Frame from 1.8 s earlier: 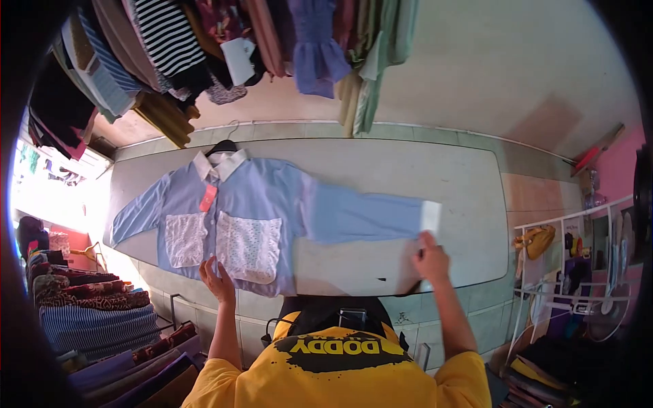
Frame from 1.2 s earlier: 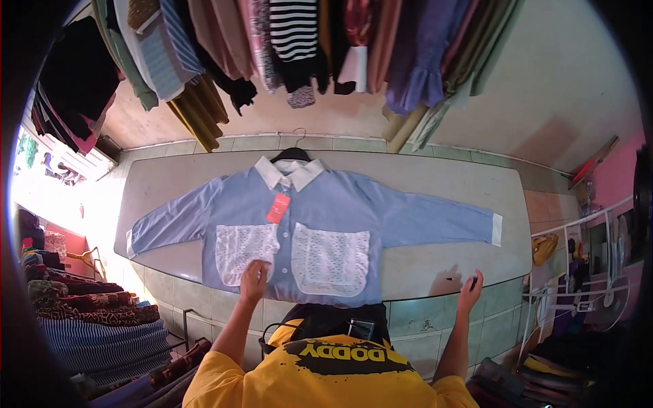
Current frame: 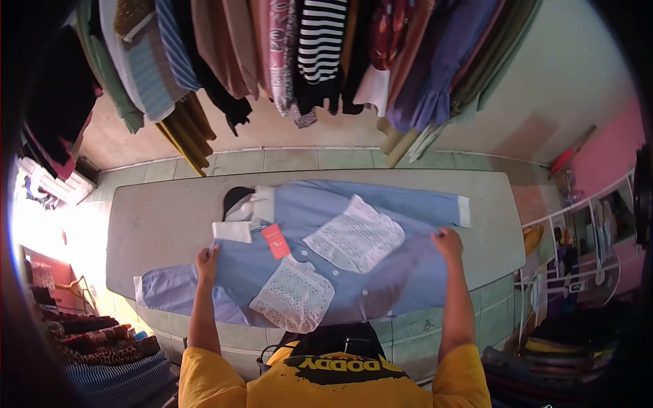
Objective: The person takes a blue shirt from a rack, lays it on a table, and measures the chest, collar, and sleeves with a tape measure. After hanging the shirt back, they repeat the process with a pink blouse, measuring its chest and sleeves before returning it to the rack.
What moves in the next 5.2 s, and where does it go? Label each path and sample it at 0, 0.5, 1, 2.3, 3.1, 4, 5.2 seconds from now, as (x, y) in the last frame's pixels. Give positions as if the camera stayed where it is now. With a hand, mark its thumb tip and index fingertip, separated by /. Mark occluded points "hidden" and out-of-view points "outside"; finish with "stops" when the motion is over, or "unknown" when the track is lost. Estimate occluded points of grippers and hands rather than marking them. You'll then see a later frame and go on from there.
blue shirt with white lace pockets on a hanger: (326, 260) (296, 252) (301, 251) (317, 250) (318, 251) (320, 250) (328, 247)
round tape measure with black strap: hidden (389, 256) (404, 230) (410, 251) (467, 264) stops
left hand: (217, 246)/(215, 259) (184, 297)/(193, 297) (217, 342)/(216, 342) (216, 172)/(212, 174) (221, 184)/(220, 182) (212, 180)/(209, 181) (225, 285)/(211, 268)
right hand: (431, 236)/(438, 235) (366, 262)/(373, 244) (381, 241)/(387, 222) (394, 237)/(396, 221) (420, 168)/(422, 167) (414, 166)/(418, 166) (449, 231)/(458, 228)

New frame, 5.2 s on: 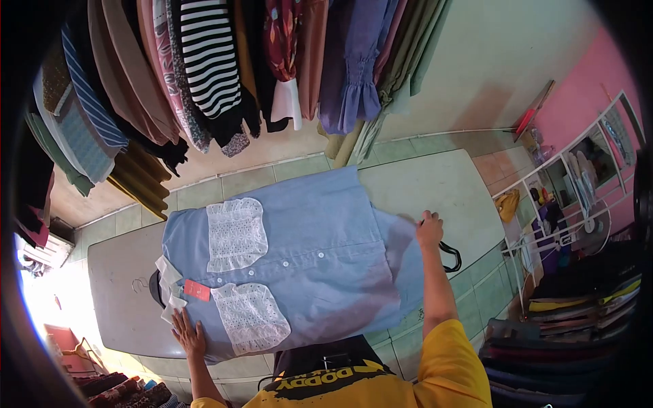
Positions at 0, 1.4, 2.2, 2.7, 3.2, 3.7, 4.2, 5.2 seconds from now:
round tape measure with black strap: (449, 255) (449, 255) (371, 245) (374, 236) (394, 221) (399, 217) (402, 216) (319, 292)
right hand: (409, 225)/(418, 219) (382, 200)/(388, 181) (384, 235)/(388, 218) (373, 250)/(372, 230) (385, 231)/(390, 220) (379, 230)/(387, 231) (390, 230)/(403, 223) (297, 329)/(297, 327)

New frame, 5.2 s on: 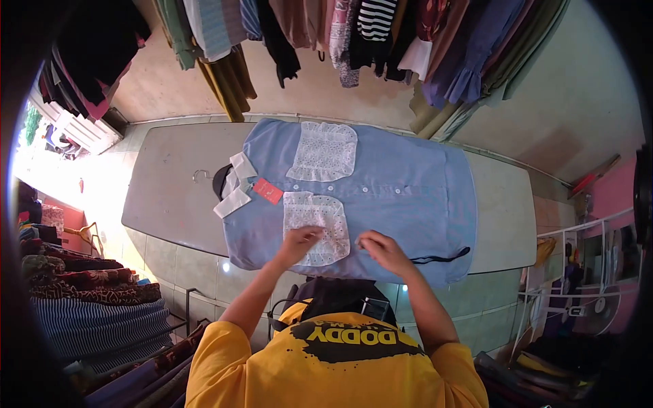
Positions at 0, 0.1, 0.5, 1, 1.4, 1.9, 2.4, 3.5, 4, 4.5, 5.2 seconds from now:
round tape measure with black strap: (365, 244) (350, 241) (342, 244) (406, 237) (438, 233) (493, 230) (494, 229) (506, 207) (443, 232) (510, 228) (514, 225)
left hand: (315, 236)/(317, 228) (328, 243)/(332, 239) (286, 238)/(286, 236) (221, 221)/(221, 224) (221, 220)/(220, 224) (219, 219)/(217, 225) (219, 219)/(216, 225) (234, 200)/(234, 201) (365, 234)/(362, 232) (335, 244)/(333, 229) (277, 236)/(263, 228)
right hand: (368, 243)/(365, 243) (346, 242)/(347, 238) (336, 247)/(336, 242) (400, 239)/(403, 236) (429, 234)/(431, 232) (482, 233)/(484, 232) (481, 233)/(482, 233) (483, 216)/(485, 209) (407, 240)/(412, 216) (487, 231)/(489, 229) (492, 225)/(504, 222)

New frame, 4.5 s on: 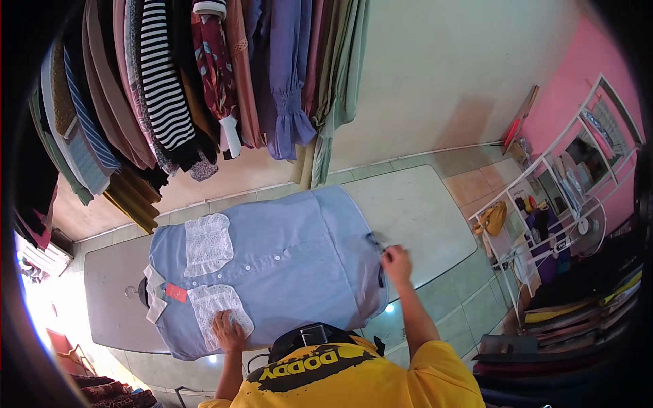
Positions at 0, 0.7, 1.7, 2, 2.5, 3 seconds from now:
blue shirt with white lace pockets on a hanger: (263, 267) (263, 267) (210, 280) (190, 301) (217, 305) (329, 234)
round tape measure with black strap: (388, 255) (396, 247) (397, 292) (397, 292) (397, 292) hidden
left hand: (235, 323)/(228, 312) (190, 329)/(177, 326) (103, 333)/(101, 335) (91, 342)/(85, 340) (100, 326)/(91, 308) (204, 310)/(195, 292)
right hand: (385, 256)/(387, 254) (394, 245)/(407, 236) (275, 326)/(285, 305) (171, 323)/(157, 300) outside/(218, 393) unknown

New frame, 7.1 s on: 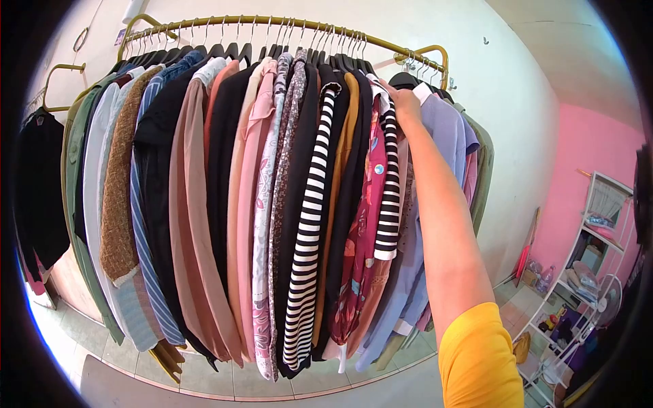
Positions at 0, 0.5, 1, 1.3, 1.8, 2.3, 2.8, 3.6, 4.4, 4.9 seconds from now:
pink lace blouse on a hanger: hidden hidden (437, 291) (444, 390) hidden outside hidden hidden hidden outside

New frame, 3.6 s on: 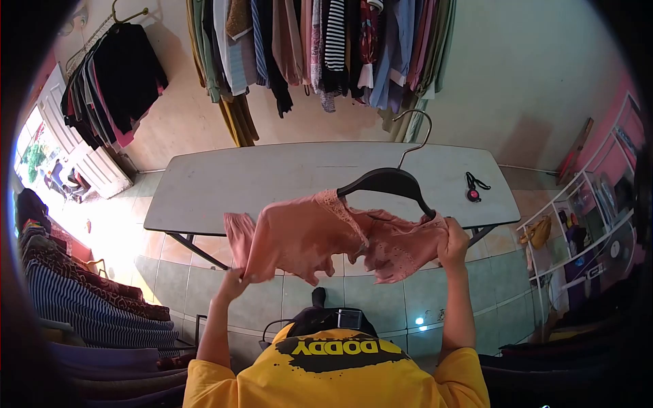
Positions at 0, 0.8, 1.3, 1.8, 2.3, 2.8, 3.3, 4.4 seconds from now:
pink lace blouse on a hanger: (342, 240) (325, 205) (329, 194) (333, 191) (334, 185) (340, 198) (343, 191) (337, 192)
left hand: (250, 278)/(247, 273) (261, 187)/(260, 182) (288, 169)/(287, 169) (293, 161)/(293, 161) (312, 167)/(312, 155) (315, 171)/(312, 157) (315, 173)/(311, 158) (257, 212)/(254, 215)
right hand: (442, 226)/(441, 222) (385, 178)/(389, 175) (374, 169)/(377, 166) (370, 163)/(372, 162) (363, 154)/(368, 149) (409, 225)/(411, 220) (409, 171)/(413, 163) (366, 163)/(370, 151)

